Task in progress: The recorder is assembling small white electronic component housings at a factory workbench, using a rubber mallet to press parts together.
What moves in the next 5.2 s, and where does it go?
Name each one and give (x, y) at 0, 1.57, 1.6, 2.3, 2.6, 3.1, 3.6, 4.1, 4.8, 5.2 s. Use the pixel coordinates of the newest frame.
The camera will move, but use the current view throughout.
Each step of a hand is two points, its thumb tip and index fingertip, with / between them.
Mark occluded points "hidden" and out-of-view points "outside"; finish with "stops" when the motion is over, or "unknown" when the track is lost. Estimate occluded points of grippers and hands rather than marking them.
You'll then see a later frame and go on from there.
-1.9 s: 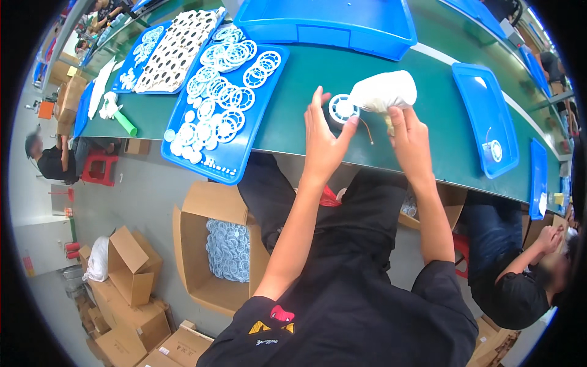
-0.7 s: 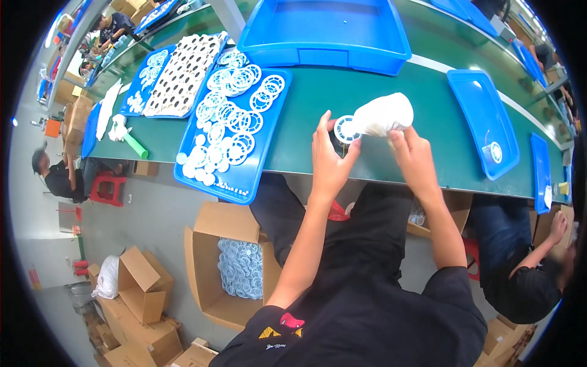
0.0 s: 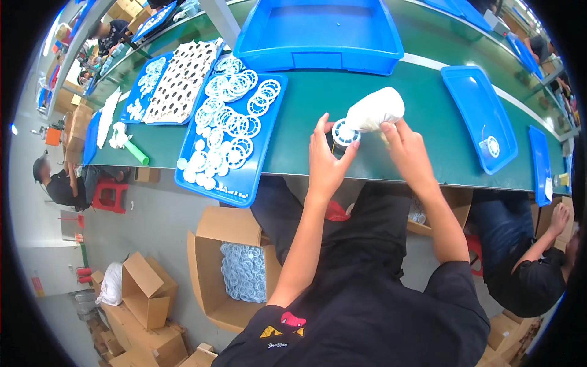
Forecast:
white cylindrical housing with wire: (345, 134) (300, 133) (301, 133) (301, 133) (301, 133) stops
left hand: (356, 145)/(324, 115) (275, 129)/(303, 119) (277, 129)/(304, 121) stops
right hand: (384, 123)/(385, 121) (378, 131)/(383, 105) (379, 132)/(383, 106) (311, 160)/(312, 142) (309, 161)/(310, 140) (309, 156)/(308, 147) (309, 156)/(311, 156) (318, 154)/(316, 149) (316, 154)/(310, 147) (316, 159)/(315, 161)

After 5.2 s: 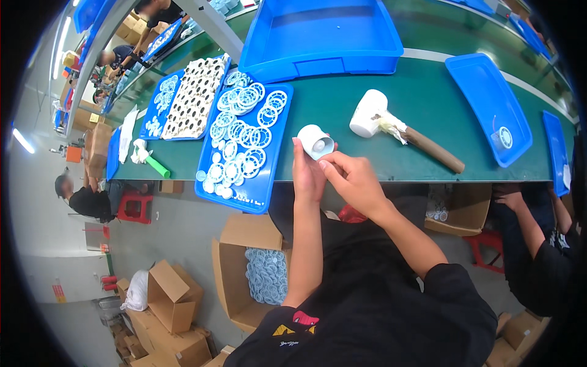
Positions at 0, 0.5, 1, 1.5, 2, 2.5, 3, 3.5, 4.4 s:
left hand: (290, 139)/(316, 131) (290, 139)/(311, 127) (290, 140)/(315, 129) (292, 140)/(316, 130) (290, 139)/(314, 129) (292, 141)/(316, 130) (294, 139)/(320, 130) (293, 139)/(318, 129) (303, 138)/(324, 133)
right hand: (324, 165)/(325, 167) (322, 174)/(317, 181) (331, 157)/(328, 154) (330, 159)/(328, 156) (326, 169)/(324, 146) (326, 176)/(324, 143) (329, 166)/(325, 170) (328, 169)/(327, 157) (329, 177)/(323, 150)

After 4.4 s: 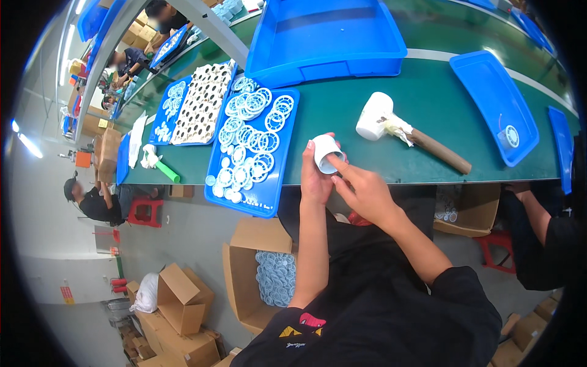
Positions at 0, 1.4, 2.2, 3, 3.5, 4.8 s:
white cylindrical housing with wire: (327, 153) (333, 156) (334, 156) (398, 119) (487, 91) (480, 91)
left hand: (309, 143)/(329, 137) (311, 141)/(325, 141) (312, 142)/(325, 139) (327, 143)/(341, 129) (344, 146)/(351, 137) (343, 149)/(348, 142)
right hand: (335, 181)/(329, 154) (348, 166)/(347, 169) (347, 167)/(344, 149) (400, 122)/(398, 116) (480, 90)/(493, 84) (476, 90)/(491, 91)

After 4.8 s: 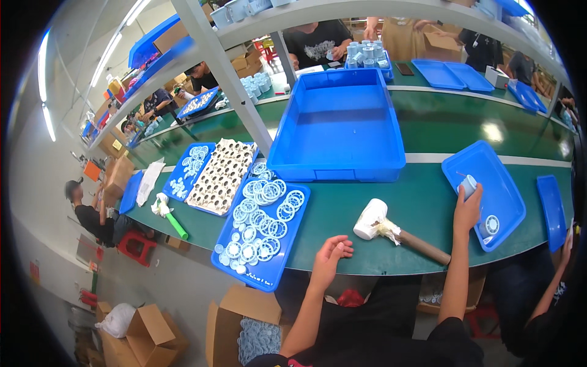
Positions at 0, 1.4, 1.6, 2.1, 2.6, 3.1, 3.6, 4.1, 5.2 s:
white cylindrical housing with wire: hidden outside (298, 54) (351, 236) (351, 262) (350, 257) (348, 256) (346, 328) (348, 355)
white slotted plastic ring: hidden hidden (298, 28) (353, 214) (354, 245) (350, 240) (352, 240) hidden (361, 355)
left hand: (341, 243)/(347, 237) outside (307, 56)/(284, 17) (367, 259)/(338, 192) (377, 264)/(338, 225) (371, 257)/(338, 224) (366, 262)/(340, 224) (354, 335)/(358, 322) (354, 365)/(360, 351)
right hand: (464, 186)/(479, 183) (460, 194)/(477, 187) (461, 190)/(477, 183) (428, 211)/(432, 177) (372, 268)/(348, 230) (371, 251)/(346, 243) (371, 252)/(349, 239) (349, 323)/(354, 315) (353, 347)/(365, 351)

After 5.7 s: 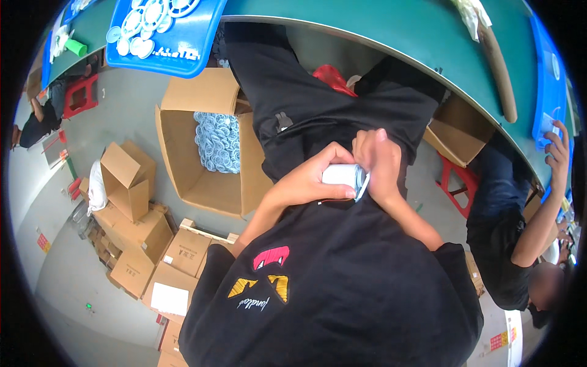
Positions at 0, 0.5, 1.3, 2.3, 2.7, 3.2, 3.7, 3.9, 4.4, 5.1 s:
white rubber mallet with wooden handle: (474, 14) (474, 14) (474, 14) (474, 14) (474, 14) (474, 14) outside (480, 1) stops
white cylindrical housing with wire: (342, 179) (362, 162) (389, 145) (391, 142) (397, 132) (391, 84) (361, 16) (355, 0) (340, 7) (336, 5)
white slotted plastic ring: (363, 185) (376, 168) (420, 167) (418, 150) (486, 154) (475, 86) (457, 40) (457, 40) (453, 37) (464, 39)
left hand: (352, 195)/(353, 163) (366, 181)/(382, 142) (409, 165)/(408, 136) (406, 156)/(404, 133) (390, 160)/(406, 110) (340, 156)/(374, 31) (393, 48)/outside (382, 18)/outside (367, 27)/outside (350, 30)/outside
right hand: (380, 130)/(368, 164) (425, 99)/(400, 130) (478, 121)/(432, 145) (432, 73)/(419, 114) (503, 61)/(491, 111) (505, 43)/(482, 56) outside/(467, 12) (455, 9)/(455, 10) (424, 53)/(437, 40) (432, 55)/(458, 30)

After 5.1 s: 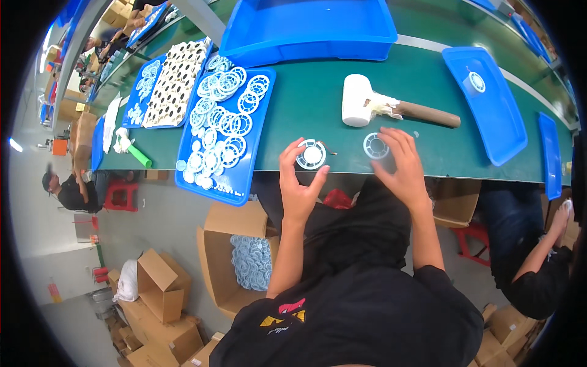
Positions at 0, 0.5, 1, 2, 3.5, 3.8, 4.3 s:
white rubber mallet with wooden handle: (385, 106) (385, 106) (385, 106) (385, 106) (382, 115) (391, 123) (378, 142)
white cylindrical housing with wire: (310, 155) (311, 152) (319, 154) (339, 153) (340, 152) stops
white slotted plastic ring: (376, 145) (373, 141) (381, 145) (334, 150) stops
left hand: (322, 167)/(302, 144) (315, 159)/(303, 141) (329, 169)/(308, 143) (353, 159)/(323, 141) (354, 158)/(325, 138) (356, 159)/(327, 138) (356, 161)/(330, 135)
right hand: (376, 161)/(383, 135) (378, 158)/(381, 134) (377, 158)/(389, 134) (328, 162)/(345, 136) (380, 122)/(388, 106) (386, 121)/(379, 124) (376, 134)/(373, 147)

